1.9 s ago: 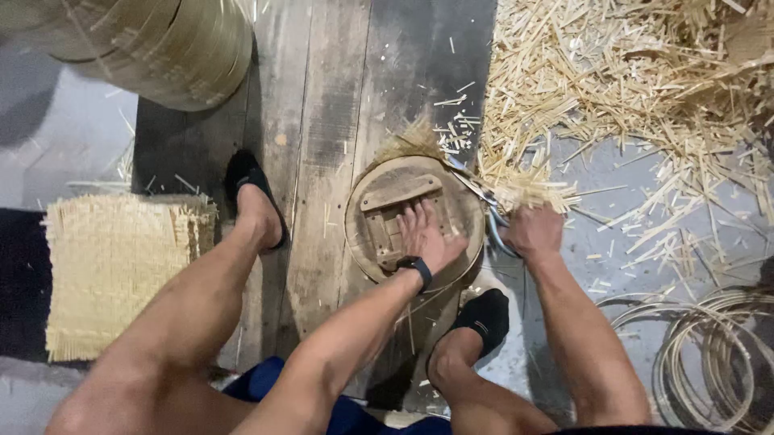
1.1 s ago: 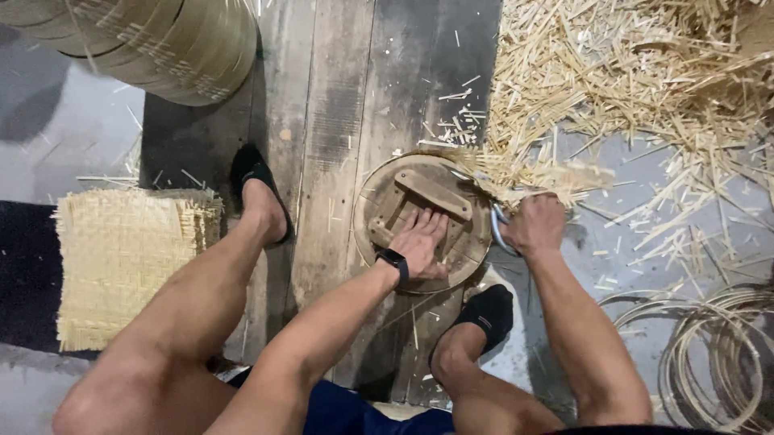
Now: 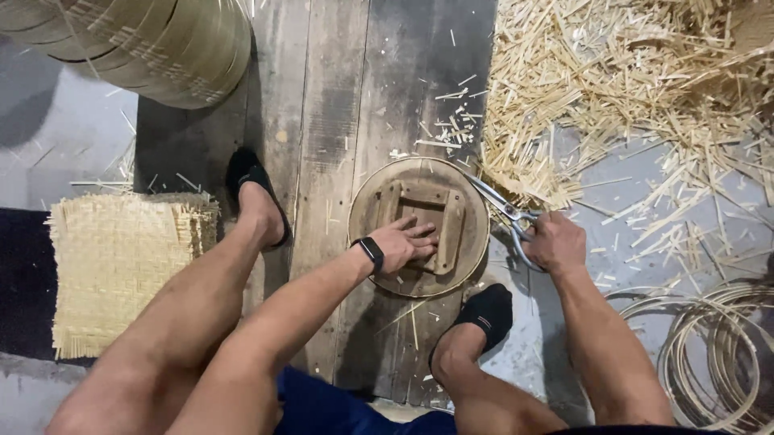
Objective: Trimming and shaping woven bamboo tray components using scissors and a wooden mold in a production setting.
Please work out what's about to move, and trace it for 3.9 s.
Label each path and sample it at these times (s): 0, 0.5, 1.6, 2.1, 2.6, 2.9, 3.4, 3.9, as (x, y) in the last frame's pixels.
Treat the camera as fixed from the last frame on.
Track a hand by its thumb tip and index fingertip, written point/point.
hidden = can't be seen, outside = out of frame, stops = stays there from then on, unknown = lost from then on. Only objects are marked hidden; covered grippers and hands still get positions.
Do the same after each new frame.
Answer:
large metal scissors: (512, 214) (540, 207) (573, 216) stops
round wooden mold: (418, 226) (420, 229) (428, 228) (431, 223) (444, 208) (440, 201) (466, 182) (501, 235)
round woven bamboo tray: (418, 227) (420, 230) (429, 226) (431, 224) (444, 209) (440, 201) (459, 164) (390, 115)
left hand: (404, 259)/(432, 248) (401, 267)/(433, 251) (480, 167)/(468, 164) (395, 165)/(375, 170) (383, 212)/(374, 217) (391, 252)/(381, 249) (426, 210)/(408, 195) (304, 99)/(300, 112)
right hand: (525, 231)/(539, 227) (529, 229)/(555, 229) (495, 229)/(493, 230) (487, 255)/(490, 257) (506, 244)/(507, 237) (489, 245)/(491, 247) (495, 184)/(479, 173) (537, 224)/(513, 205)

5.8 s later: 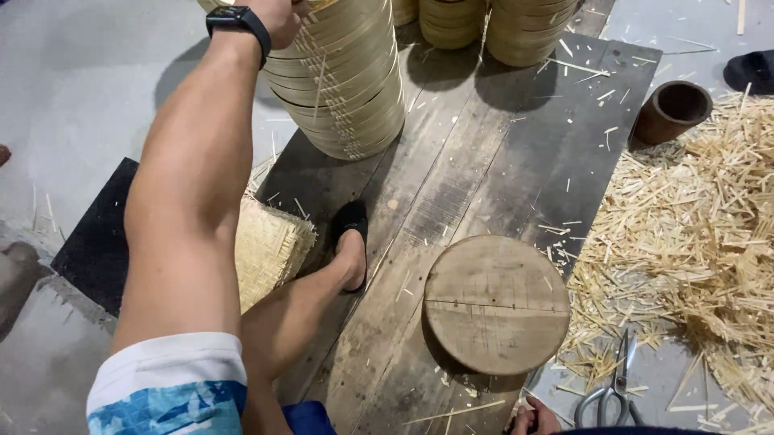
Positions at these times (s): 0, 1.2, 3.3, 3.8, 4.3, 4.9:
round woven bamboo tray: (327, 5) (327, 15) (306, 8) hidden hidden hidden
square woven bamboo mat: (264, 248) (264, 248) (264, 248) (206, 281) (230, 261) (228, 249)
left hand: (286, 10)/(299, 7) (259, 17)/(251, 23) (325, 232)/(298, 185) (233, 275)/(232, 283) (271, 250)/(267, 247) (281, 267)/(280, 266)
right hand: (522, 407)/(530, 398) (526, 409)/(533, 403) (552, 403)/(548, 405) (515, 383)/(501, 394) (513, 392)/(500, 391) (506, 392)/(497, 392)

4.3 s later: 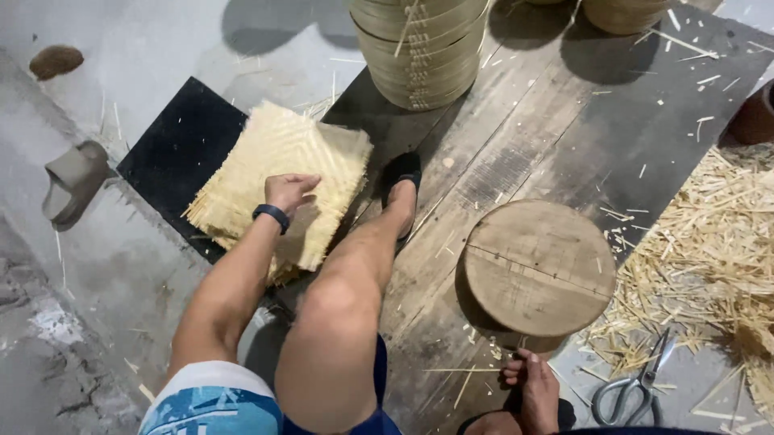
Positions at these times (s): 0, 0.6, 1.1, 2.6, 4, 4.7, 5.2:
square woven bamboo mat: (290, 181) (288, 170) (469, 174) (574, 292) (537, 269) stops
thin bamboo hoop: hidden hidden hidden hidden outside (620, 267) (598, 264)
left hand: (321, 181)/(317, 179) (326, 201)/(324, 200) (427, 239)/(432, 230) (529, 326)/(540, 315) (592, 248)/(599, 213) (541, 176)/(536, 197) (519, 173)/(512, 193)
right hand: (533, 357)/(518, 354) (526, 356)/(515, 354) (577, 351)/(561, 340) (524, 298)/(545, 279) outside (758, 316)/(758, 289) (722, 328)/(723, 298)

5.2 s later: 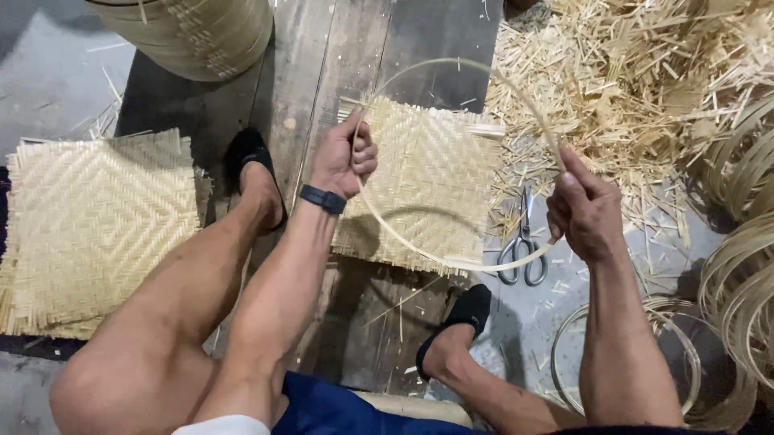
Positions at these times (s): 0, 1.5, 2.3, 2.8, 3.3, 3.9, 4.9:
square woven bamboo mat: (417, 184) (417, 184) (417, 184) (417, 184) (416, 190) (413, 191) (392, 165)
thin bamboo hoop: (461, 164) (416, 188) (416, 191) (415, 204) (416, 192) (413, 195) (392, 170)
left hand: (356, 106)/(360, 131) (344, 178)/(343, 167) (346, 187)/(345, 173) (359, 169)/(348, 158) (415, 128)/(418, 124) (411, 116)/(402, 127) (300, 143)/(298, 142)
right hand: (566, 174)/(559, 146) (482, 199)/(488, 192) (481, 201)/(483, 200) (418, 227)/(441, 201) (419, 177)/(426, 163) (467, 142)/(462, 161) (523, 172)/(528, 175)

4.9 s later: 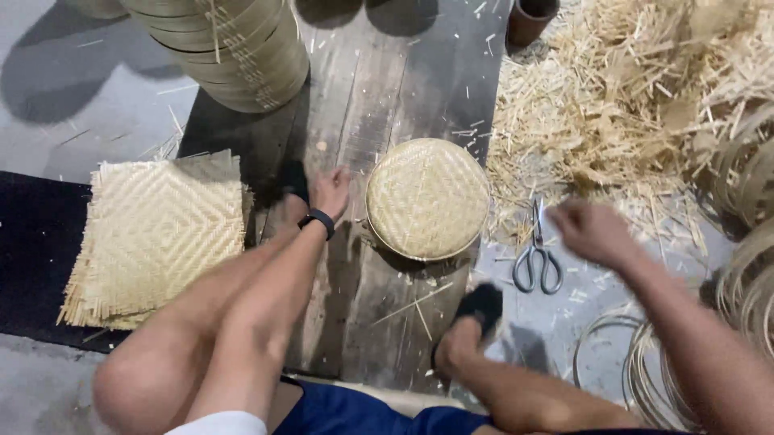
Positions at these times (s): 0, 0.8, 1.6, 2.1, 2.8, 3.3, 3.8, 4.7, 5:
large metal scissors: (537, 247) (537, 247) (550, 313) (532, 288) (522, 269) (531, 277) (525, 267) (522, 267) (514, 251)
round wooden mold: hidden (462, 253) (448, 257) (447, 258) (442, 262) stops
square woven bamboo mat: (428, 198) (464, 250) (449, 259) (448, 260) (441, 263) stops
thin bamboo hoop: (428, 203) (462, 254) (448, 258) (447, 259) (441, 264) stops
left hand: (348, 172)/(347, 171) (387, 189)/(414, 207) (489, 269)/(472, 225) (483, 276)/(478, 233) (458, 299)/(482, 258) (466, 296)/(463, 251) (468, 299)/(456, 251) (448, 305)/(458, 259) (442, 301)/(459, 265)
right hand: (549, 214)/(556, 218) (548, 258)/(530, 256) (530, 338)/(546, 336) (523, 302)/(542, 306) (523, 288)/(537, 284) (534, 290)/(541, 289) (529, 287)/(541, 284) (534, 283)/(541, 279) (523, 264)/(537, 261)

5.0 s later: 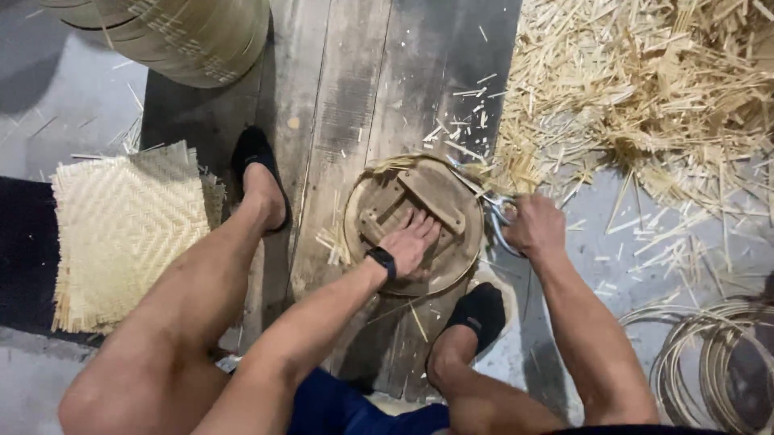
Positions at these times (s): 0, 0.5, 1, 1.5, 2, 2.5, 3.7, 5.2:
large metal scissors: (491, 203) (497, 209) (497, 213) (501, 207) (487, 205) (492, 202) (569, 227) (576, 232)
round wooden mold: (414, 225) (403, 226) (406, 222) (411, 220) (411, 226) (419, 226) (408, 234) (431, 222)
square woven bamboo mat: (414, 225) (403, 226) (406, 222) (411, 218) (411, 223) (419, 226) (408, 234) (431, 222)
thin bamboo hoop: (414, 225) (403, 226) (406, 222) (411, 220) (411, 226) (419, 226) (408, 234) (431, 222)
left hand: (422, 264)/(435, 225) (414, 264)/(424, 211) (448, 248)/(431, 186) (431, 271)/(452, 212) (468, 242)/(424, 205) (455, 277)/(441, 224) (432, 233)/(421, 230) (376, 255)/(362, 256)
right hand: (505, 213)/(522, 207) (504, 227)/(520, 220) (514, 228)/(525, 223) (504, 220)/(527, 213) (485, 223)/(518, 214) (509, 220)/(525, 214) (550, 244)/(583, 246) (472, 273)/(470, 272)

